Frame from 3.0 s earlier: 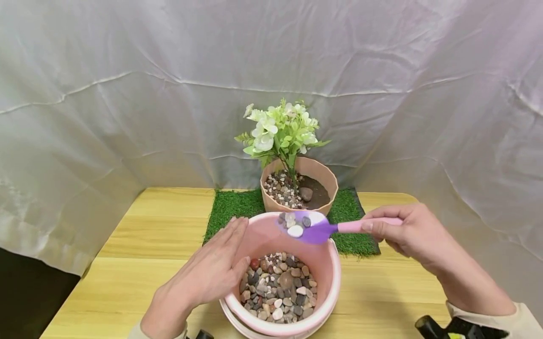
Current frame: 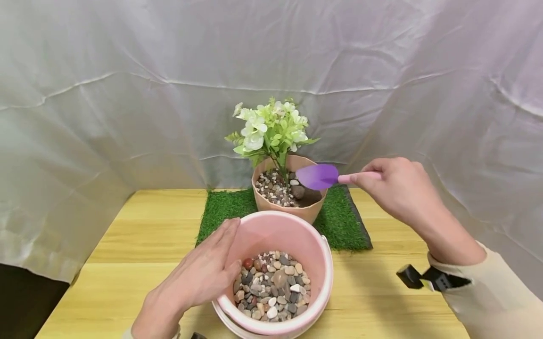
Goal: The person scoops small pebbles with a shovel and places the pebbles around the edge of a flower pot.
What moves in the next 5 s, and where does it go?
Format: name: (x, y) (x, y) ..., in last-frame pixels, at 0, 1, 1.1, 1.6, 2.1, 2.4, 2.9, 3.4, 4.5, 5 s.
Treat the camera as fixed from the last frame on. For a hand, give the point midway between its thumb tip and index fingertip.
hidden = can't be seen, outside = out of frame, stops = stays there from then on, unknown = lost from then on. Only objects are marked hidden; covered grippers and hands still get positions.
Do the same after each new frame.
purple shovel with pink handle: (327, 177) (287, 249) (286, 249) (278, 250) (272, 263) (271, 269) (265, 275) (267, 286) (274, 284) (278, 280)
right hand: (353, 178) (307, 251) (304, 250) (295, 249) (289, 257) (290, 264) (285, 270) (286, 281) (296, 276) (303, 266)

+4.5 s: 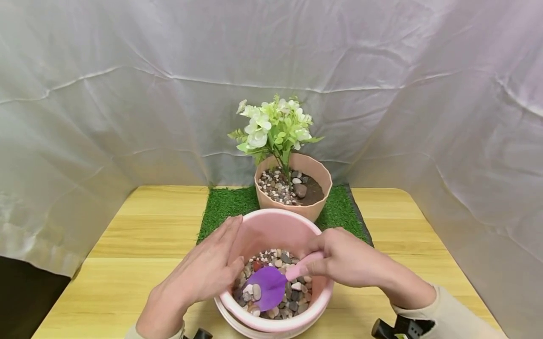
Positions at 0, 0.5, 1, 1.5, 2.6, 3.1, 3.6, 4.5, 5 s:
purple shovel with pink handle: (277, 282) (280, 278) (286, 286) (293, 279) (333, 187) (332, 186) (334, 177) (331, 177) (309, 189)
right hand: (299, 275) (305, 265) (311, 277) (325, 266) (358, 187) (357, 184) (361, 179) (359, 182) (332, 187)

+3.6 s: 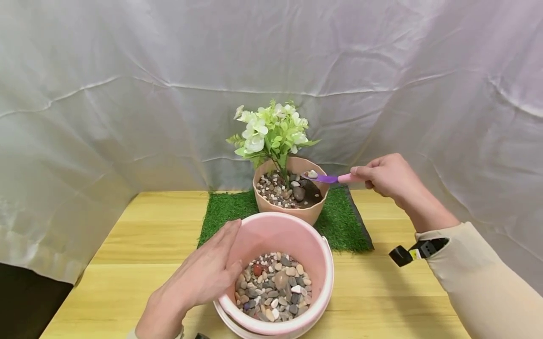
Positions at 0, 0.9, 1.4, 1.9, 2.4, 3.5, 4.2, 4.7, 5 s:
purple shovel with pink handle: (331, 179) (327, 179) (307, 191) (319, 191) (306, 224) (275, 256) (263, 258) (266, 273) (270, 276)
right hand: (357, 180) (355, 183) (329, 189) (340, 189) (326, 220) (294, 254) (281, 250) (287, 264) (289, 266)

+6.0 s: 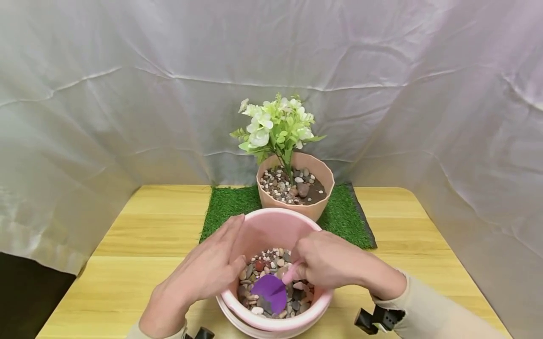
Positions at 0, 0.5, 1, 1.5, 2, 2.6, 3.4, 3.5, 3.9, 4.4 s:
purple shovel with pink handle: (275, 288) (277, 285) (284, 279) (294, 281) (308, 261) (331, 195) (341, 184) (341, 185) (340, 187) (338, 188)
right hand: (298, 275) (298, 271) (311, 263) (322, 271) (340, 253) (366, 202) (370, 189) stops

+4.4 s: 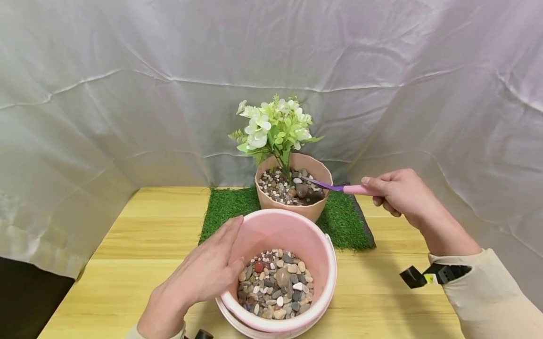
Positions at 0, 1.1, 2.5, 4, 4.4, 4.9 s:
purple shovel with pink handle: (336, 188) (303, 236) (298, 274) (298, 277) (295, 279) (290, 285)
right hand: (366, 192) (324, 234) (307, 258) (312, 265) stops

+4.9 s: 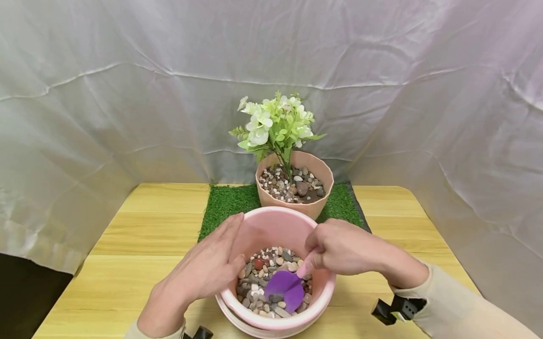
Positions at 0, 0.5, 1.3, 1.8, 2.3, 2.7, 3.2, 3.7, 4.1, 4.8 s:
purple shovel with pink handle: (290, 284) (286, 285) (284, 277) (291, 272) (301, 263) (308, 252) (332, 209) (355, 188) (354, 185) (354, 184)
right hand: (312, 266) (309, 268) (312, 259) (323, 255) (334, 252) (344, 242) (371, 208) (383, 187) (383, 185) (384, 182)

